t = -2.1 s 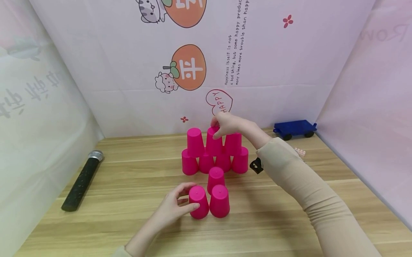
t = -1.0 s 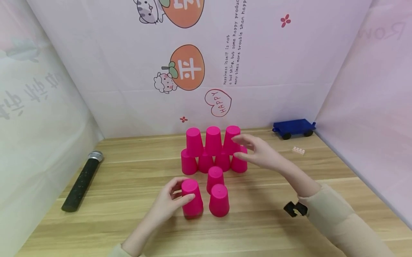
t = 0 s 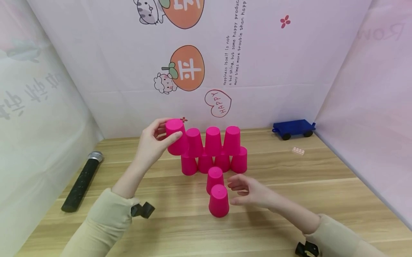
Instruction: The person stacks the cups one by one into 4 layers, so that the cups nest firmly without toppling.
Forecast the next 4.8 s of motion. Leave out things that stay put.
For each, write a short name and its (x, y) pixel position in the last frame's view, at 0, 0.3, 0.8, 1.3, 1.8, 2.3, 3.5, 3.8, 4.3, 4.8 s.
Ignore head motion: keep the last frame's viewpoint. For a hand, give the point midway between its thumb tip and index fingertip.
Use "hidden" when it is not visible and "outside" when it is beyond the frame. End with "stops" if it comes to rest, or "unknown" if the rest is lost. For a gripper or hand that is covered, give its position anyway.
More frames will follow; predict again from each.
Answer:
pink plastic cup: (177, 137) (181, 128) (192, 117) (202, 119) stops
pink plastic cup: (219, 201) (218, 201) (219, 200) (219, 201) (219, 201) (219, 201) (237, 187) (248, 172) (259, 144) (248, 120)
left hand: (181, 127) (185, 117) (196, 106) (206, 108) (207, 109) (206, 109) (188, 131) (195, 150) (211, 167) (217, 171)
right hand: (232, 190) (228, 193) (222, 194) (221, 195) (221, 195) (221, 195) (241, 180) (253, 166) (264, 135) (252, 110)

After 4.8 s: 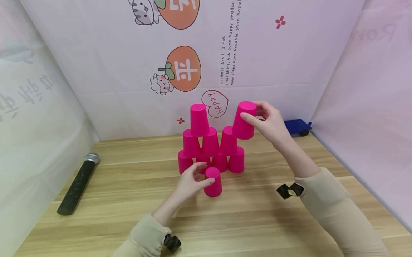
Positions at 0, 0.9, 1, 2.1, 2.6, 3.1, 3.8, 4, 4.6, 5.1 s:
pink plastic cup: (245, 120) (221, 118) stops
pink plastic cup: (213, 182) (213, 182) (213, 182) (213, 182) (210, 183) (204, 170) (196, 139) (197, 133) (192, 103) (199, 89)
left hand: (214, 171) (218, 174) (218, 174) (218, 175) (214, 175) (208, 162) (199, 129) (199, 123) (194, 89) (202, 76)
right hand: (249, 110) (224, 109) (224, 109) (223, 111) (236, 116) (250, 135) (248, 156) (246, 157) (240, 157) (241, 157)

